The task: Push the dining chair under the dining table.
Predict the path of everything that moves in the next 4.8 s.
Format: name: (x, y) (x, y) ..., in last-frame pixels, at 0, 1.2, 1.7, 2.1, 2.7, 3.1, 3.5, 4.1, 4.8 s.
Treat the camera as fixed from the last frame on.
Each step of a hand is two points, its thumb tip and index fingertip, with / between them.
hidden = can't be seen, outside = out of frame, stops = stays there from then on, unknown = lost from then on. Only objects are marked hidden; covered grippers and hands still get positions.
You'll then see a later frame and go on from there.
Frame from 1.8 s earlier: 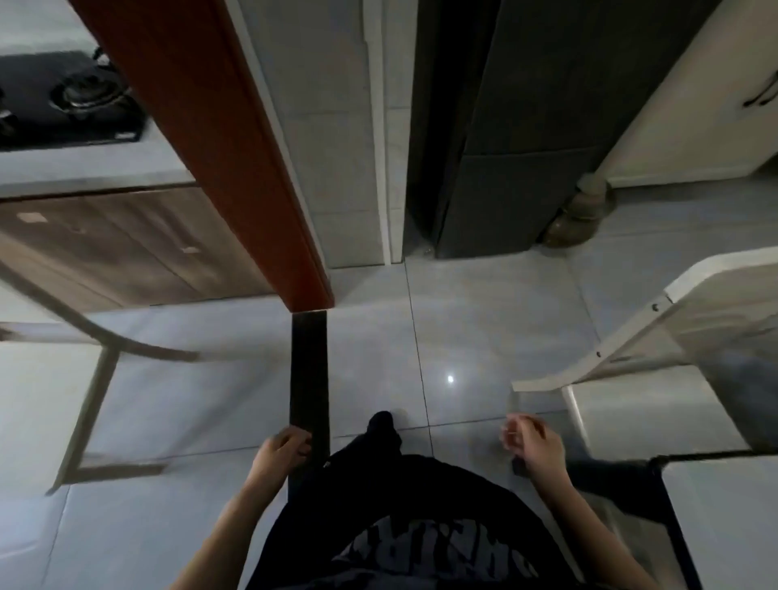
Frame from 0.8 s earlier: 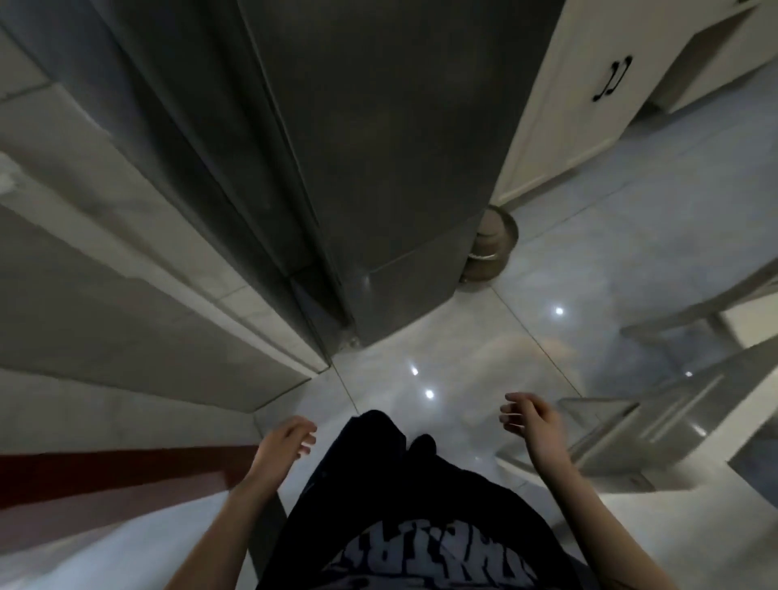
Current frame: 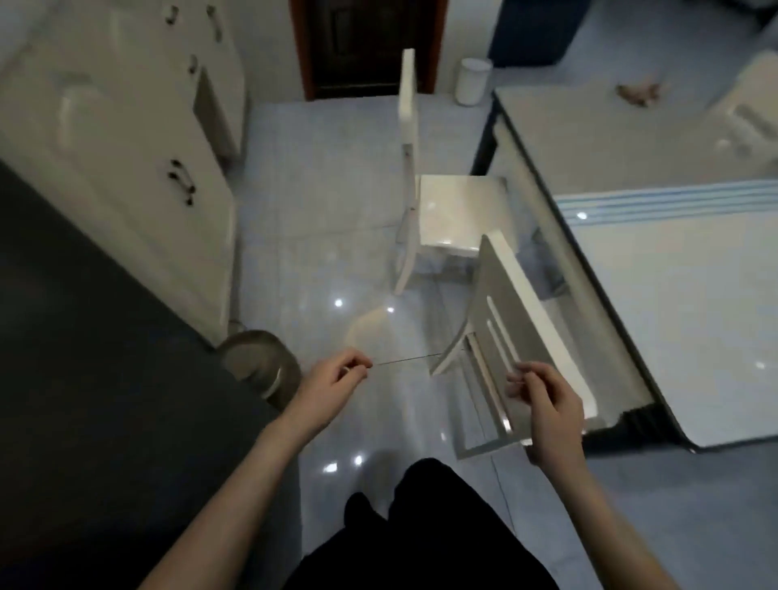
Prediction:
white dining chair: (511, 347) (524, 361) (551, 347) (573, 349) (582, 347) (580, 331) stops
left hand: (364, 370)/(373, 372) (529, 261)/(511, 260) (581, 241)/(559, 241) (617, 240)/(594, 239) (629, 241)/(606, 245) (627, 223)/(614, 235) (458, 246)/(465, 251) (291, 271)/(301, 269) (256, 181)/(264, 181)
right hand: (531, 377)/(516, 369) (571, 360)/(560, 389) (631, 328)/(613, 360) (669, 323)/(654, 350) (684, 325)/(667, 353) (674, 292)/(668, 290) (566, 310)/(549, 309) (429, 234)/(420, 238) (381, 164)/(373, 170)

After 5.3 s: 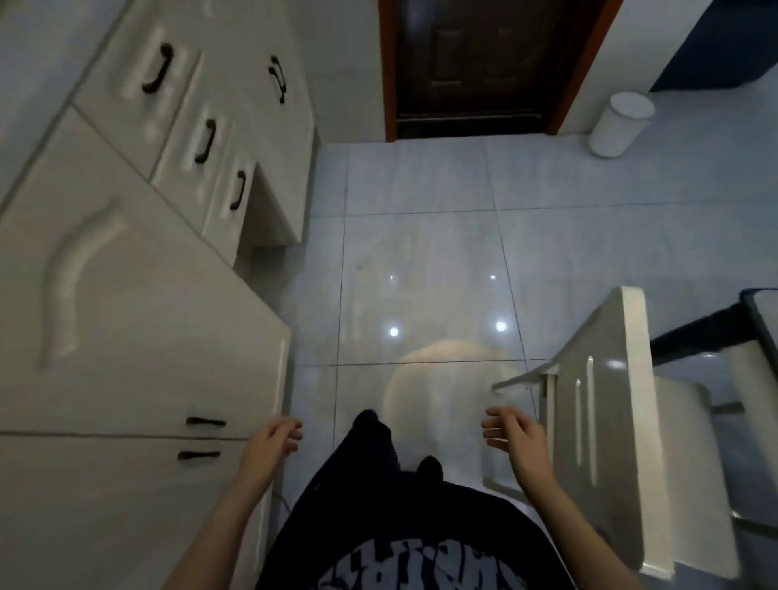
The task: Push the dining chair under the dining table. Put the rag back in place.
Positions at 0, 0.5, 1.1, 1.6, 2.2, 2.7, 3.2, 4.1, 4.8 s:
white dining chair: (614, 438) (614, 438) (596, 439) (587, 446) (630, 463) (654, 475) (676, 484) (688, 492) (698, 495)
left hand: (292, 425)/(303, 430) (390, 258)/(391, 264) (648, 338)/(645, 343) (663, 349)/(637, 342) (759, 375)/(724, 368) outside/(776, 396) outside outside outside
right hand: (503, 414)/(487, 418) (537, 385)/(523, 372) (661, 498)/(640, 509) (670, 507)/(634, 523) outside/(767, 582) outside outside outside outside

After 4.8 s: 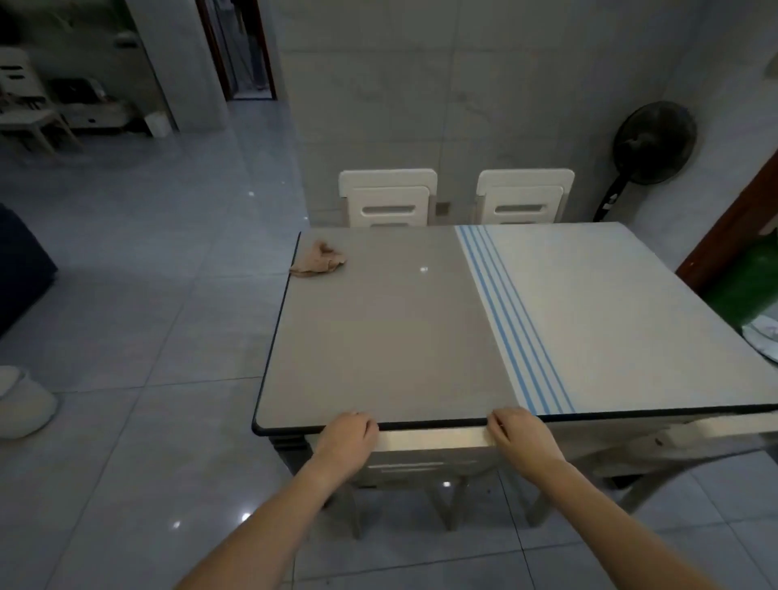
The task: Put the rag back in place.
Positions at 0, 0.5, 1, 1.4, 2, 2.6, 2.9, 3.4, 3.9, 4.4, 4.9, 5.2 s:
white dining chair: (423, 460) (404, 431) stops
brown rag: (319, 260) (319, 260) (319, 260) (319, 260) (319, 260) (319, 260) (319, 260) (319, 260) (318, 260) (308, 254) (233, 263) (167, 319)
left hand: (371, 420)/(369, 438) outside outside outside outside (12, 342)/(18, 345) (86, 278)/(90, 285) (179, 239)/(181, 241) (234, 217)/(234, 219) (251, 204)/(249, 206) (271, 197)/(270, 203) (245, 249)/(239, 251)
right hand: (488, 415)/(497, 436) (420, 570)/outside (243, 588)/outside (210, 547)/(206, 564) (172, 393)/(163, 403) (184, 320)/(176, 327) (206, 316)/(199, 319) (255, 257)/(251, 257) (305, 246)/(323, 261) (296, 237)/(303, 250) (229, 241)/(232, 259) (164, 301)/(159, 310)

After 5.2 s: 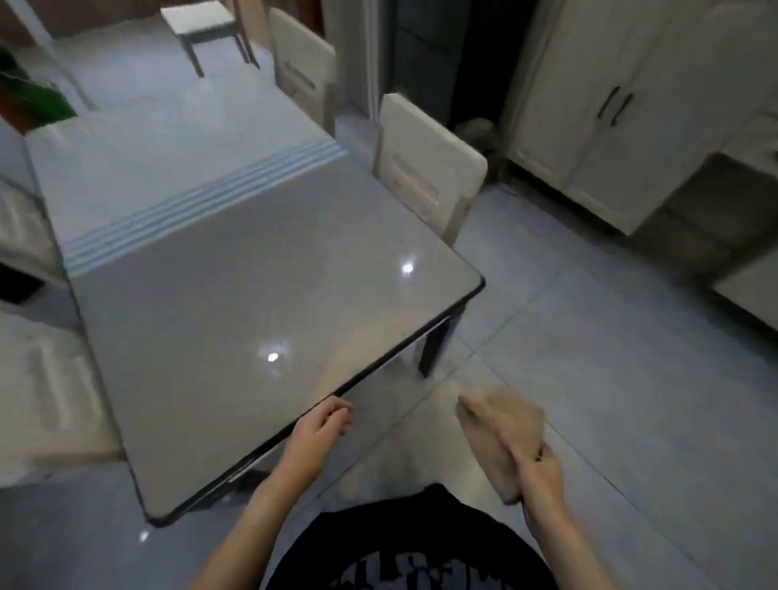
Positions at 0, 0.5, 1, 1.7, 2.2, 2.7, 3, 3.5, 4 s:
brown rag: (501, 435) (584, 365) (639, 290) (762, 228) outside outside outside outside outside
left hand: (348, 412)/(357, 418) (446, 316)/(454, 321) (546, 197)/(548, 206) (665, 154)/(659, 165) (715, 125)/(714, 134) outside outside outside outside
right hand: (500, 433)/(510, 438) (592, 358)/(599, 362) (648, 275)/(656, 283) outside outside outside outside outside outside

